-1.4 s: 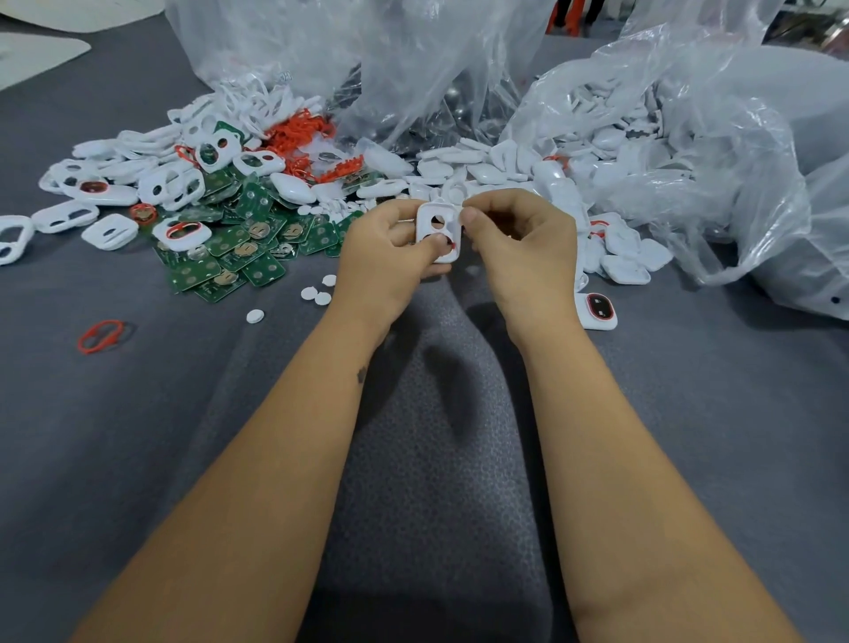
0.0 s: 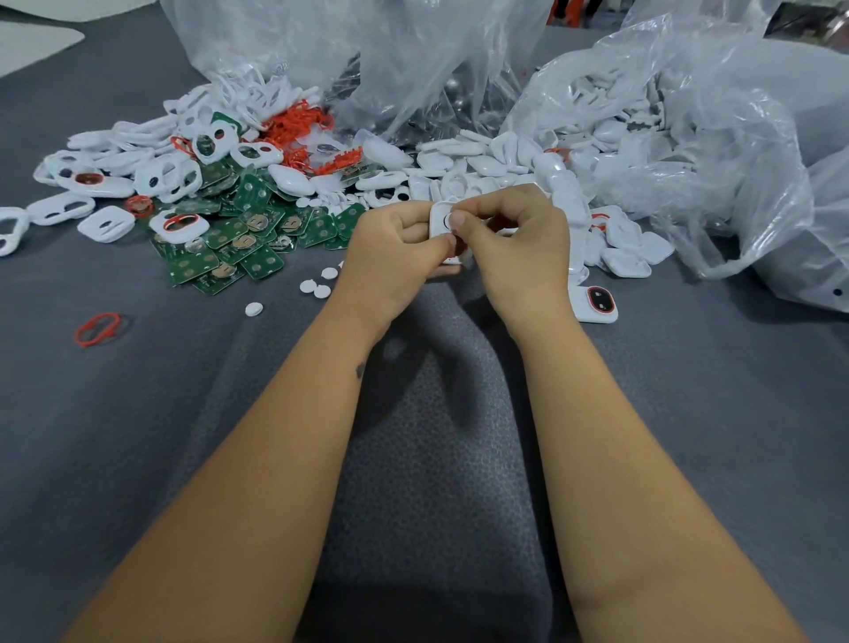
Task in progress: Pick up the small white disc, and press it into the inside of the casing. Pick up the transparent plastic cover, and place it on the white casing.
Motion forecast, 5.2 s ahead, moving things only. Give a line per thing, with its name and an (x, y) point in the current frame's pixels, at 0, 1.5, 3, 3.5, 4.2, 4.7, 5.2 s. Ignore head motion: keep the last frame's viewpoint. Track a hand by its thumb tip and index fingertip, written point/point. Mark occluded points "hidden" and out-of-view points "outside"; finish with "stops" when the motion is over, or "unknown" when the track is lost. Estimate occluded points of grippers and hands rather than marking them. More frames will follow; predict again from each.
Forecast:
white plastic casing: (444, 231) (450, 227) (432, 230) (397, 208) (359, 186) (414, 207) (420, 217)
transparent plastic cover: hidden hidden hidden hidden (390, 121) (464, 199) (477, 189)
red oval ring: hidden (448, 244) (436, 242) (407, 216) (374, 196) (423, 216) (429, 221)
small white disc: (450, 220) (450, 215) (429, 218) hidden hidden hidden hidden
left hand: (447, 243)/(462, 215) (445, 220)/(460, 212) (428, 225)/(439, 220) (397, 206)/(399, 200) (354, 184)/(349, 165) (408, 206)/(412, 196) (411, 213)/(421, 201)
right hand: (455, 216)/(454, 210) (453, 212)/(475, 214) (459, 214)/(446, 215) (454, 201)/(434, 189) (415, 127)/(425, 154) (477, 206)/(472, 198) (492, 203)/(492, 205)

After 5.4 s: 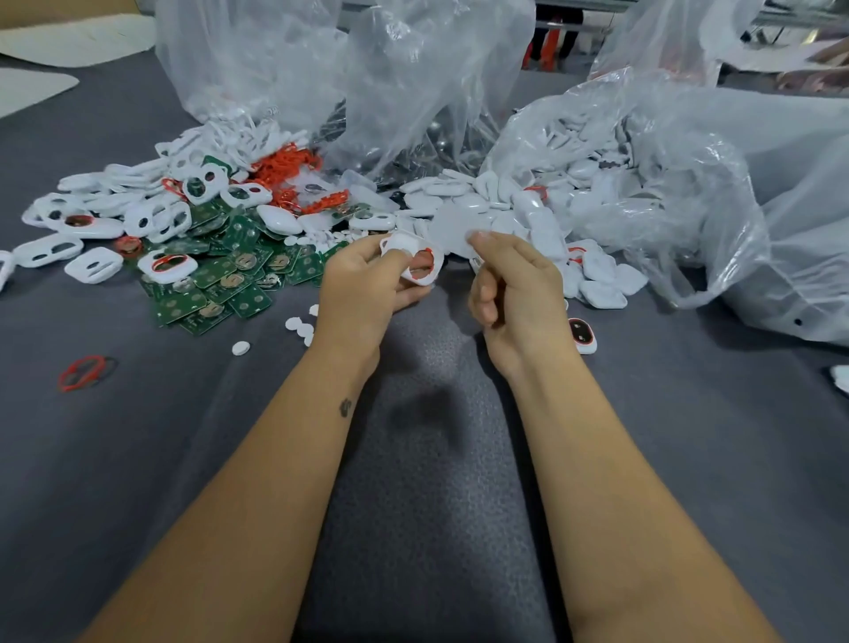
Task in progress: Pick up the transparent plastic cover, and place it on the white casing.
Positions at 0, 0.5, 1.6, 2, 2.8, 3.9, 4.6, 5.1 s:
transparent plastic cover: (454, 231) (430, 241) (430, 245) (436, 240) (426, 255) (424, 264) stops
left hand: (409, 254)/(424, 242) (406, 262)/(420, 242) (419, 252)/(423, 232) (412, 258)/(421, 237) (384, 236)/(421, 242) (405, 248)/(432, 250) (411, 264)/(430, 248) (411, 262)/(426, 249)
right hand: (469, 239)/(472, 245) (450, 251)/(456, 235) (456, 243)/(448, 246) (458, 242)/(446, 241) (447, 253)/(444, 251) (442, 261)/(445, 260) (436, 258)/(447, 258) (446, 257)/(450, 254)

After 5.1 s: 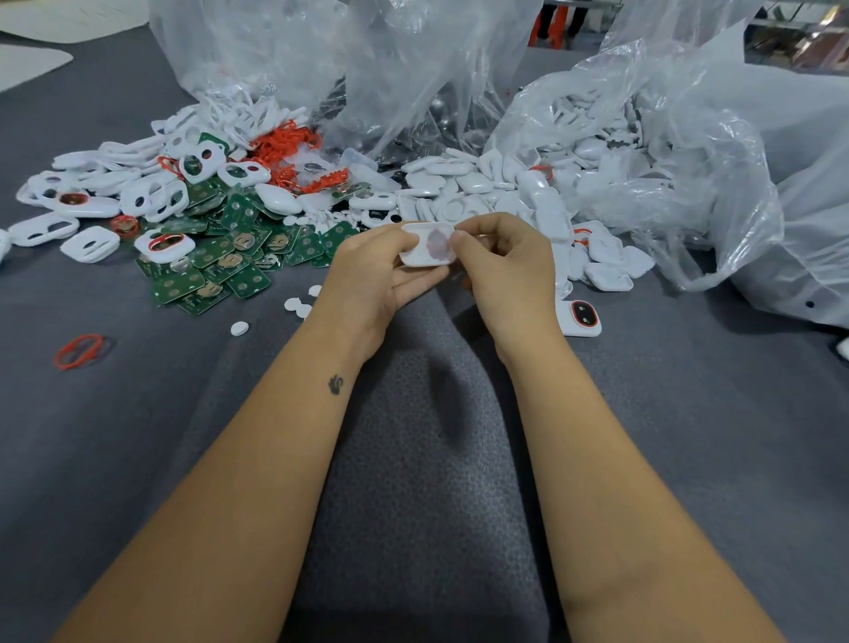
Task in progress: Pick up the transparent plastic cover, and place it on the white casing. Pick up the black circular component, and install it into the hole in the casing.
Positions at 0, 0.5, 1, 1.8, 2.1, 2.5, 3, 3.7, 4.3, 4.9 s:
white plastic casing: (427, 244) (420, 250) (423, 251) (414, 248) (408, 248) (414, 247) (363, 210) (394, 224) (387, 221) (409, 225)
transparent plastic cover: (428, 244) (423, 249) (424, 250) (416, 245) (410, 245) (430, 216) (410, 264) (413, 273) stops
black oval component: hidden hidden hidden hidden hidden hidden hidden (445, 258) (446, 262) (458, 223)
red oval ring: hidden hidden hidden hidden hidden (428, 244) (372, 205) (405, 219) (397, 215) (421, 223)
small white disc: hidden hidden hidden hidden hidden (405, 252) (397, 243) (385, 229) hidden hidden
left hand: (413, 242)/(428, 228) (408, 248)/(433, 228) (403, 249)/(434, 231) (398, 240)/(428, 231) (398, 238)/(424, 230) (388, 224)/(425, 226) (363, 222)/(369, 188) (376, 225)/(393, 211) (380, 228)/(389, 206) (401, 229)/(405, 212)
right hand: (449, 237)/(453, 233) (434, 239)/(436, 218) (434, 237)/(436, 217) (427, 243)/(423, 206) (426, 247)/(420, 232) (463, 219)/(466, 206) (443, 272)/(428, 248) (450, 267)/(438, 246) (452, 269)/(443, 259) (464, 223)/(466, 215)

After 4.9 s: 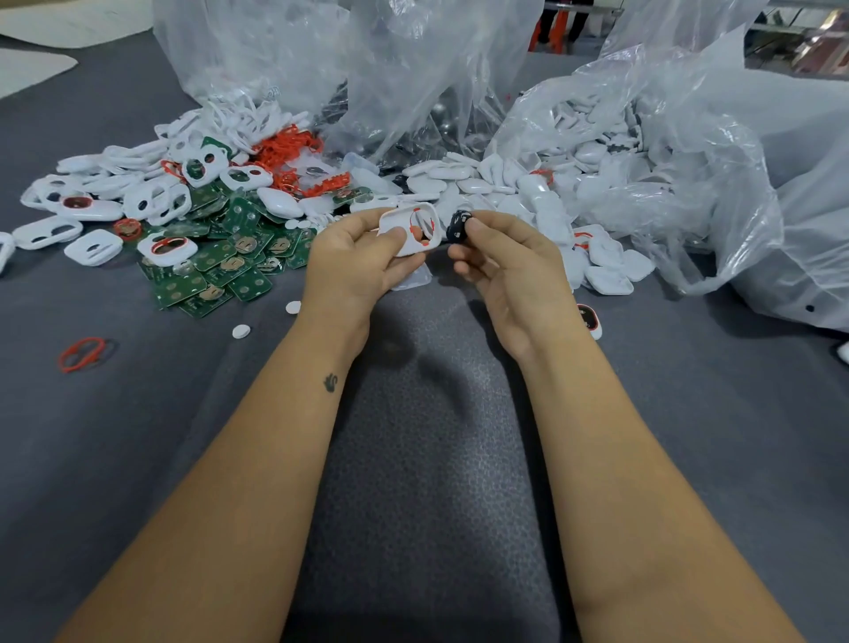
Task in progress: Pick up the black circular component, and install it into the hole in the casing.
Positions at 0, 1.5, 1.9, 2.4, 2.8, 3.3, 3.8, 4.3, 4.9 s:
white plastic casing: (410, 229) (421, 246) (422, 243) (425, 241) (418, 246) (411, 250) (413, 257) (408, 248) (403, 246)
black oval component: (459, 227) (436, 245) (435, 242) (434, 238) (431, 245) (417, 251) (418, 255) (416, 248) (412, 245)
left hand: (402, 233)/(406, 216) (411, 250)/(420, 232) (412, 248)/(418, 227) (412, 244)/(421, 222) (408, 249)/(418, 228) (393, 258)/(403, 247) (396, 262)/(403, 254) (396, 249)/(403, 244) (398, 252)/(413, 237)
right hand: (465, 227)/(467, 219) (448, 242)/(441, 237) (445, 239)/(447, 237) (442, 238)/(458, 228) (441, 243)/(426, 229) (450, 280)/(415, 245) (431, 268)/(413, 255) (437, 257)/(423, 252) (434, 257)/(412, 254)

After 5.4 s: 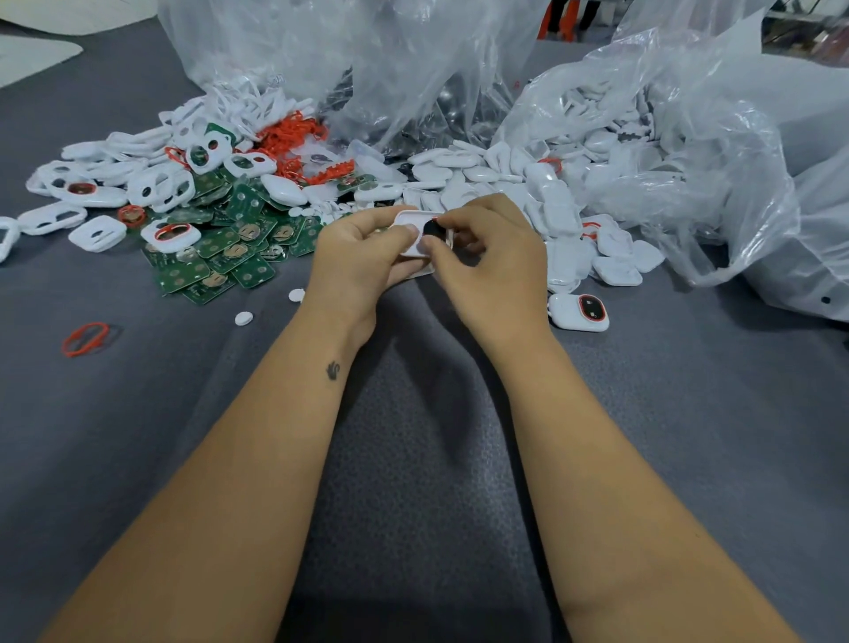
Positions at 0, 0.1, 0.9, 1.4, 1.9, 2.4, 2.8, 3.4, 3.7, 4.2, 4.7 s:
white plastic casing: (421, 233) (422, 233) (422, 234) (411, 217) (427, 228) (436, 239) (434, 244) (437, 244) (446, 242) (430, 234) (430, 226)
black oval component: (434, 232) (435, 232) (446, 232) (480, 240) (449, 276) stops
red oval ring: hidden hidden hidden (422, 216) (439, 230) (443, 242) (442, 247) (447, 246) (445, 243) (443, 238) (495, 202)
left hand: (410, 234)/(418, 215) (412, 234)/(419, 218) (413, 234)/(418, 215) (397, 217)/(400, 205) (416, 221)/(422, 198) (428, 230)/(439, 207) (424, 233)/(435, 215) (427, 238)/(445, 221) (441, 243)/(456, 228) (419, 228)/(423, 212) (415, 220)/(420, 207)
right hand: (425, 239)/(435, 225) (417, 236)/(432, 222) (428, 231)/(434, 233) (461, 228)/(455, 219) (452, 236)/(443, 232) (451, 250)/(448, 250) (446, 252)/(445, 254) (445, 249)/(454, 264) (454, 246)/(463, 259) (452, 234)/(439, 242) (473, 216)/(484, 218)

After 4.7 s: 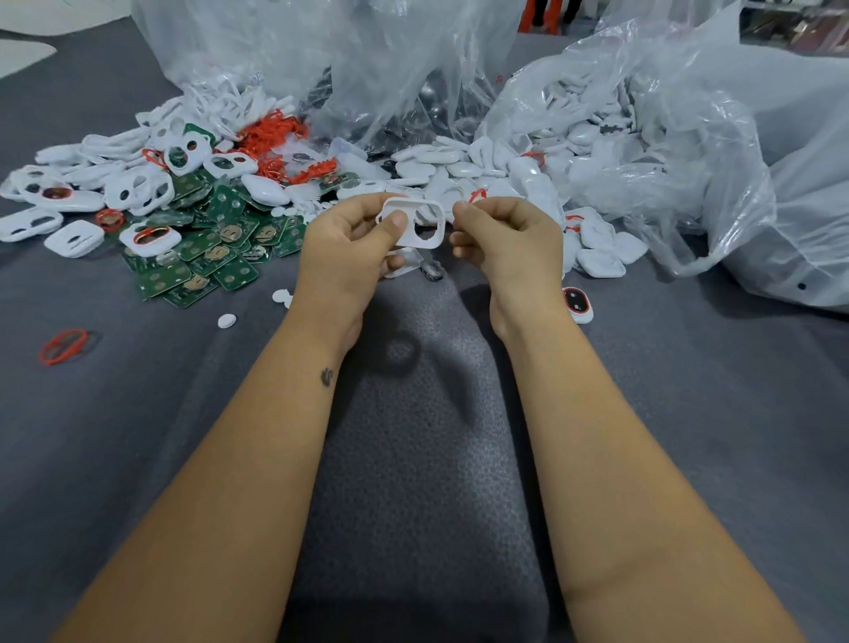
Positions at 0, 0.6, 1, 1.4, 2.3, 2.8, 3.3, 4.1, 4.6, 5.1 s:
white plastic casing: (413, 223) (417, 216) (417, 218) (411, 221) (412, 222) (404, 218) (392, 209) (398, 213) (412, 218) (410, 219)
red oval ring: (476, 198) (449, 191) (431, 215) (432, 203) (434, 226) (432, 237) (427, 219) (429, 222) (429, 232) (429, 232)
left hand: (397, 217)/(402, 204) (405, 215)/(419, 202) (405, 215)/(416, 203) (396, 219)/(405, 208) (409, 222)/(405, 203) (420, 229)/(401, 215) (402, 213)/(375, 203) (397, 215)/(393, 208) (408, 218)/(402, 208) (407, 214)/(402, 207)
right hand: (455, 211)/(466, 213) (459, 202)/(444, 207) (443, 218)/(428, 213) (437, 220)/(437, 216) (444, 223)/(452, 217) (443, 229)/(427, 213) (426, 252)/(424, 201) (417, 244)/(435, 206) (425, 252)/(428, 226) (425, 244)/(431, 222)

